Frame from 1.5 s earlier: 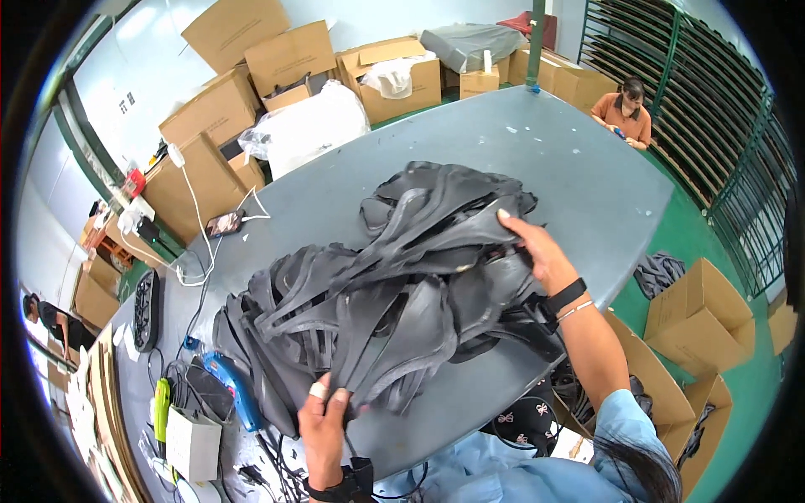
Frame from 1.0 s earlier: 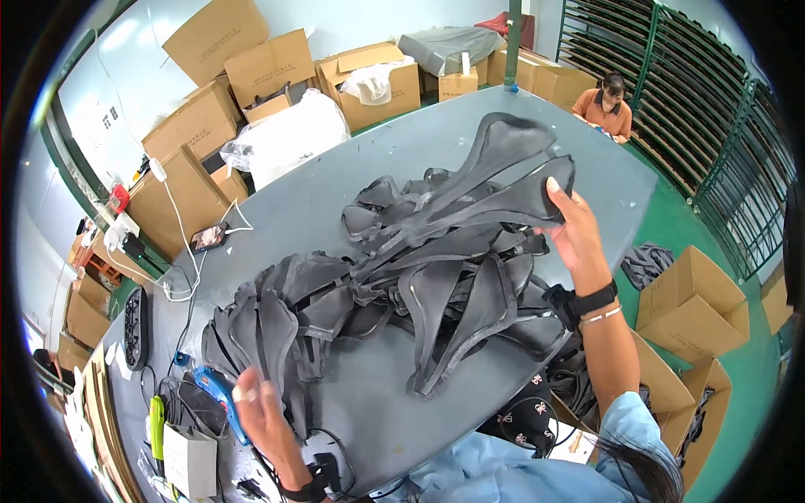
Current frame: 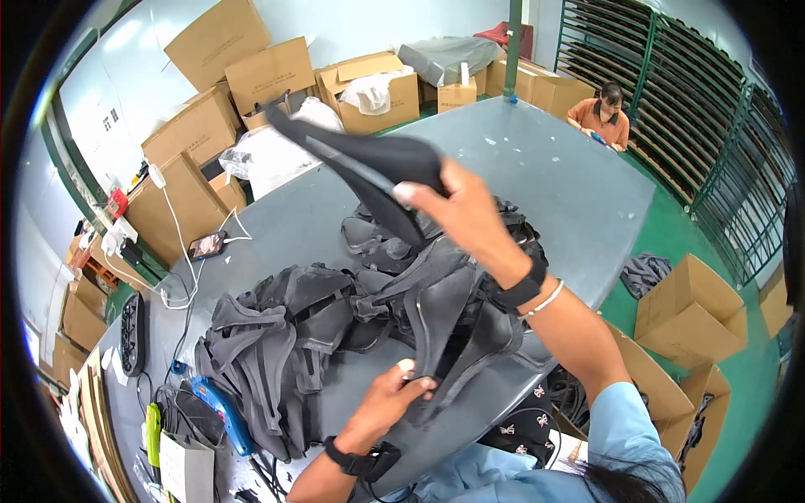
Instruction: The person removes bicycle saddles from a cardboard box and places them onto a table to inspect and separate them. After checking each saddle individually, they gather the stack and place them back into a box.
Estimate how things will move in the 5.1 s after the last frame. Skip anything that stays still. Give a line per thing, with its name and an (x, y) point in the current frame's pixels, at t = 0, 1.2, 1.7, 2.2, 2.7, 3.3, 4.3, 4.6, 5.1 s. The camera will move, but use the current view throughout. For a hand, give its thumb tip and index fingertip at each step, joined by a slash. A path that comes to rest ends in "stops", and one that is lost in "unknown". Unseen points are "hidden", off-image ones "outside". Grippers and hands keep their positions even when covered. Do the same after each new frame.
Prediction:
dark gray saddle cover: (371, 170) (332, 291) stops
dark gray saddle cover: (455, 327) (337, 359) (276, 300) hidden hidden hidden hidden hidden hidden
dark gray saddle cover: hidden hidden hidden (479, 162) (493, 181) stops
dark gray saddle cover: hidden hidden hidden (450, 269) (448, 294) (279, 290) stops
dark gray saddle cover: hidden hidden hidden hidden hidden (474, 292) (456, 279) (455, 277) (450, 272)
left hand: (432, 385)/(432, 372) (291, 408)/(309, 408) (221, 410)/(207, 400) (439, 324)/(448, 281) (409, 327)/(408, 303) (367, 317)/(356, 302) (407, 307)/(423, 313) (395, 304)/(417, 303) (425, 330)/(409, 290)
right hand: (402, 193)/(403, 165) (416, 338)/(405, 320) (389, 259)/(365, 210) (485, 135)/(495, 144) (451, 263)/(438, 244) (481, 249)/(473, 234) (455, 355)/(441, 325) (464, 344)/(443, 316) (460, 315)/(443, 291)

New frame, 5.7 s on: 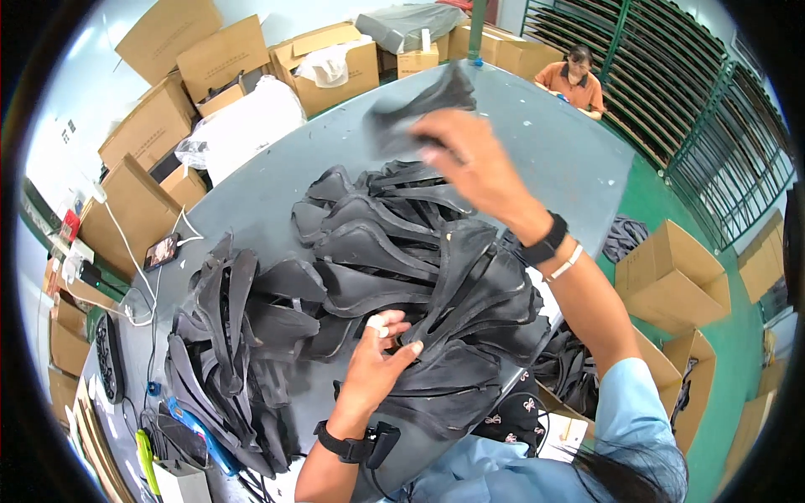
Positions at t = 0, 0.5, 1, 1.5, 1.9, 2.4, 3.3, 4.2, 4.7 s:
dark gray saddle cover: (434, 392) (434, 392) (434, 392) (450, 387) (335, 289) hidden hidden hidden hidden
dark gray saddle cover: (421, 113) (435, 175) (435, 175) (435, 175) hidden hidden hidden hidden hidden
dark gray saddle cover: (472, 283) (460, 288) (389, 274) (319, 252) hidden hidden hidden hidden hidden
dark gray saddle cover: (516, 329) (516, 329) (516, 329) (485, 329) (473, 235) hidden hidden hidden hidden
small bunch of gray saddle covers: hidden hidden hidden hidden hidden hidden (530, 322) (544, 339) (531, 288)
tangled bunch of black saddle covers: hidden hidden hidden hidden hidden (551, 359) (551, 359) (568, 354) (612, 337)
left hand: (415, 343)/(403, 317) (414, 329)/(415, 313) (285, 316)/(285, 309) (424, 390)/(413, 355) (286, 312)/(279, 298) (613, 286)/(607, 274) (534, 331)/(525, 336) (544, 339)/(530, 343) (526, 283)/(508, 278)
right hand: (430, 158)/(426, 133) (482, 317)/(467, 303) (508, 152)/(513, 132) (480, 320)/(464, 292) (477, 218)/(473, 180) (624, 317)/(622, 322) (560, 356)/(564, 351) (572, 354)/(570, 356) (623, 342)/(626, 338)

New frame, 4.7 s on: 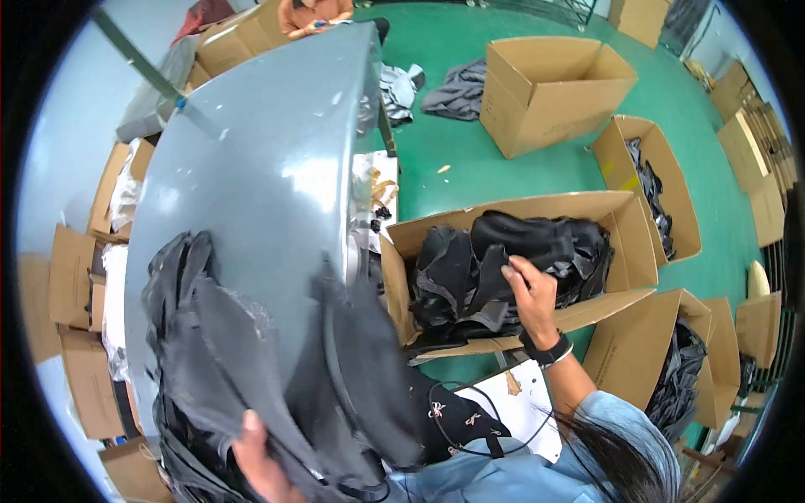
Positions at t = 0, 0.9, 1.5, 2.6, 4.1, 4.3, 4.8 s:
small bunch of gray saddle covers: (283, 384) outside outside outside outside stops
tangled bunch of black saddle covers: (491, 270) (122, 436) (177, 467) (178, 473) (219, 414) (224, 407) (211, 451)
dark gray saddle cover: hidden hidden hidden hidden (297, 368) (294, 377) (249, 468)
left hand: (249, 417)/(255, 397) outside outside outside (202, 441)/(200, 438) (231, 418)/(225, 412) (162, 442)/(155, 420)

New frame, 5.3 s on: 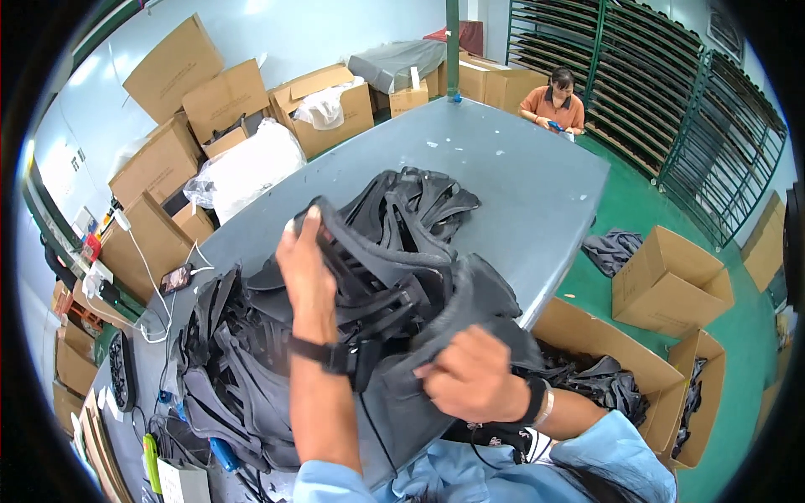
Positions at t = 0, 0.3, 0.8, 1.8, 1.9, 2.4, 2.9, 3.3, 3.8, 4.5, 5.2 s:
tangled bunch of black saddle covers: (390, 289) (390, 294) (384, 296) (394, 289) (377, 289) (337, 313) (361, 292) (343, 294) (359, 308) (317, 323) (317, 323)
dark gray saddle cover: (465, 333) (550, 275) (258, 338) (235, 368) (235, 368) (235, 368) hidden hidden hidden hidden hidden
dark gray saddle cover: hidden hidden (396, 254) (420, 221) (429, 219) (453, 246) (453, 246) (453, 246) (453, 246) hidden hidden
dark gray saddle cover: hidden hidden hidden (355, 322) (299, 318) (265, 324) (203, 339) (207, 358) (207, 358) (207, 358) hidden
dark gray saddle cover: hidden hidden hidden hidden hidden hidden hidden hidden (313, 318) (263, 333) (242, 325)
left hand: (317, 209)/(319, 209) (320, 225)/(315, 219) (203, 347)/(192, 333) (359, 320)/(336, 314) (279, 315)/(261, 307) (241, 307)/(238, 296) (141, 349)/(149, 352) (169, 379)/(160, 373) (325, 318)/(328, 316) (307, 369)/(307, 359) (282, 390)/(283, 380)
right hand: (431, 359)/(450, 366) (610, 237)/(616, 227) (442, 281)/(445, 245) (462, 217)/(461, 224) (472, 211)/(473, 214) (325, 352)/(308, 341) (422, 272)/(420, 268) (376, 295)/(363, 291) (384, 306)/(372, 285) (393, 204)/(396, 195) (316, 283)/(314, 270)

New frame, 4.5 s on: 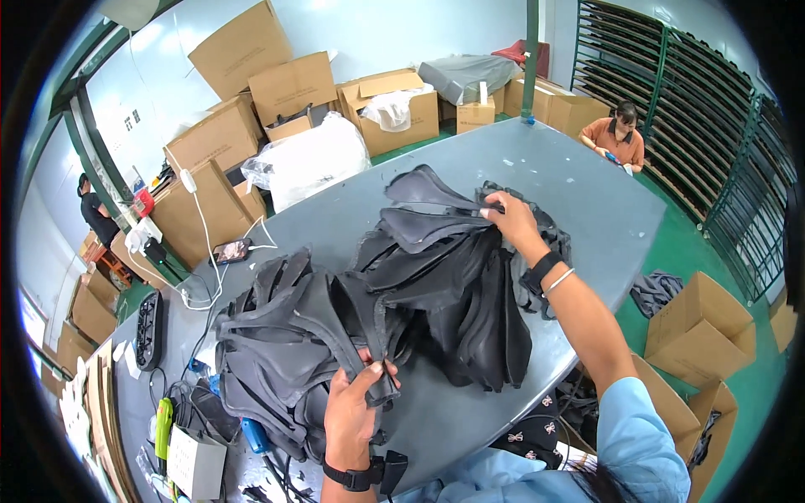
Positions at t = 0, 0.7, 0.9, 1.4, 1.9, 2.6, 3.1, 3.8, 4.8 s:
tangled bunch of black saddle covers: (459, 302) (459, 302) (460, 306) (470, 304) (460, 324) (489, 314) (489, 314) (466, 320) (440, 391)
dark gray saddle cover: (346, 321) (327, 309) (298, 324) (298, 303) (298, 303) hidden hidden hidden hidden
dark gray saddle cover: hidden hidden hidden hidden hidden (444, 209) (434, 176) hidden hidden
left hand: (383, 362)/(382, 353) (354, 381)/(354, 371) (305, 427)/(304, 410) (387, 372)/(326, 334) (399, 315)/(380, 303) (246, 342)/(236, 334) (457, 283)/(446, 261) (407, 323)/(392, 309) (349, 328)/(336, 309)
right hand: (480, 214)/(483, 207) (407, 279)/(407, 265) (451, 203)/(457, 193) (464, 187)/(467, 182) (437, 262)/(445, 243) (387, 221)/(397, 207) (486, 203)/(489, 194) (496, 202)/(493, 214) (416, 346)/(401, 315)

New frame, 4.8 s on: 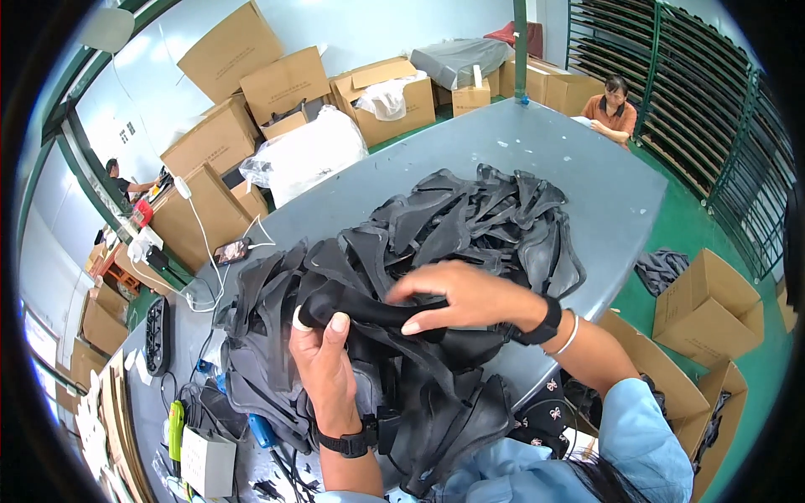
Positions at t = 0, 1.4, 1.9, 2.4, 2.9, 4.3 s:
tangled bunch of black saddle covers: (428, 377) (485, 346) hidden hidden hidden hidden
long open cardboard box: (629, 384) (629, 384) (629, 384) (597, 399) (597, 403) (568, 418)
stack of black saddle covers: hidden hidden (588, 385) (588, 385) (587, 381) (557, 395)
left hand: (341, 315)/(328, 298) (435, 432)/(418, 409) (409, 291)/(395, 276) (709, 362)/(708, 352) (580, 393)/(564, 404) (552, 399)/(534, 422)
right hand: (410, 332)/(396, 301) (459, 273)/(460, 222) (663, 371)/(671, 365) (621, 432)/(622, 437) (600, 379)/(605, 376) (578, 388)/(583, 382)

